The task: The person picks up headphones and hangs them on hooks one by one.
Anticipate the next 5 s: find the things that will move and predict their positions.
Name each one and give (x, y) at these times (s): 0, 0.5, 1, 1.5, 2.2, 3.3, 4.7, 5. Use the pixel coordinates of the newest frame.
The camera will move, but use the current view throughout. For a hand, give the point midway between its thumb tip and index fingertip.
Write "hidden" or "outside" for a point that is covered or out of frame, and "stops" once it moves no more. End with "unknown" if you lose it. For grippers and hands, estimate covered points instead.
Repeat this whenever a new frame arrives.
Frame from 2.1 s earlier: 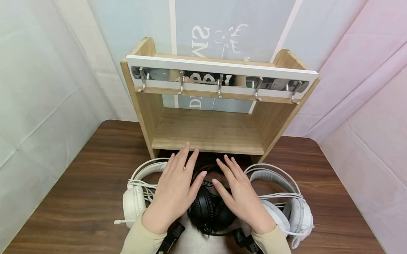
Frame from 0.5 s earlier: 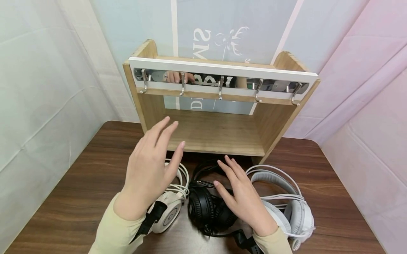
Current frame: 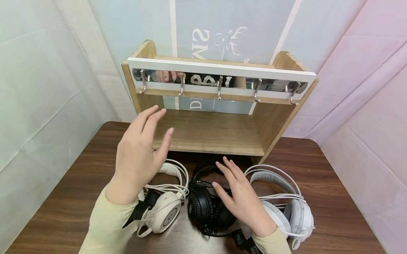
left hand: (169, 119) (156, 104) (150, 90) (145, 80) (141, 68) (149, 61) stops
right hand: (218, 174) (216, 176) (215, 177) (215, 177) (210, 182) (202, 189) (164, 212) (160, 212)

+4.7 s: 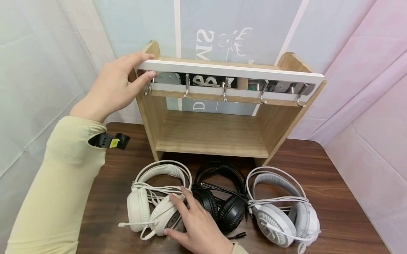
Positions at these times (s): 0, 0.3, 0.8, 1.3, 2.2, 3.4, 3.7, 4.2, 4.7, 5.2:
cream-white headphones with microphone: (160, 197) (160, 197) (160, 197) (160, 197) (159, 197) (159, 197) (158, 196) (159, 195) (160, 189) (165, 177)
right hand: (168, 215) (164, 214) (162, 212) (161, 213) (160, 213) (163, 223) (164, 226) (165, 227) (167, 223) (172, 213)

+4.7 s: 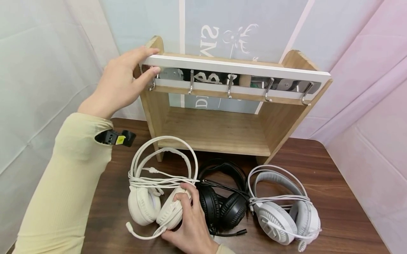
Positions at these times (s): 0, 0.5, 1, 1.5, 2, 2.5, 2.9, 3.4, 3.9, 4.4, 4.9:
cream-white headphones with microphone: (163, 185) (168, 173) (169, 167) (169, 160) (170, 154) (172, 146) (170, 145) (168, 144) (164, 140) (161, 139) (159, 137)
right hand: (169, 219) (175, 209) (178, 203) (181, 197) (183, 190) (186, 182) (185, 179) (183, 178) (179, 172) (180, 174) (178, 171)

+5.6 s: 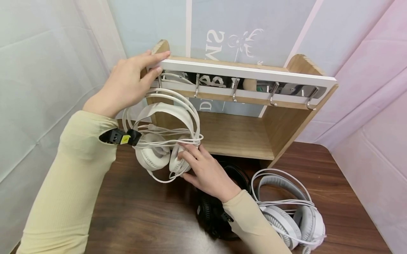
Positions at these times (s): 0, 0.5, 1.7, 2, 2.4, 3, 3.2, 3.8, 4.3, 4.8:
right hand: (181, 167) (180, 163) (184, 162) (187, 164) (193, 168) (203, 180) (207, 183) (215, 190) (221, 201) (226, 207)

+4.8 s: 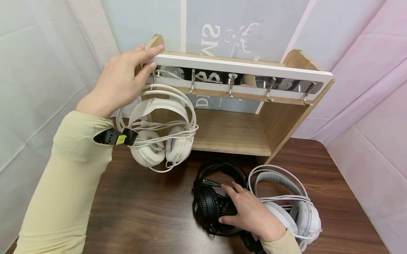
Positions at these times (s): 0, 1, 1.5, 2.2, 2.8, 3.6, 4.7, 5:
black headphones: (220, 195) (220, 195) (220, 195) (220, 196) (218, 195) (220, 196) (222, 189) (223, 187)
right hand: (223, 204) (225, 206) (226, 208) (227, 212) (225, 214) (225, 218) (225, 216) (226, 214)

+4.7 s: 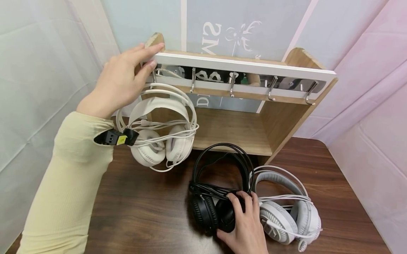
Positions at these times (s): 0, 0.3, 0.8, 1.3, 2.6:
black headphones: (222, 189) (223, 187) (226, 181) (229, 176) (237, 159)
right hand: (225, 216) (227, 214) (228, 210) (230, 207) (236, 188)

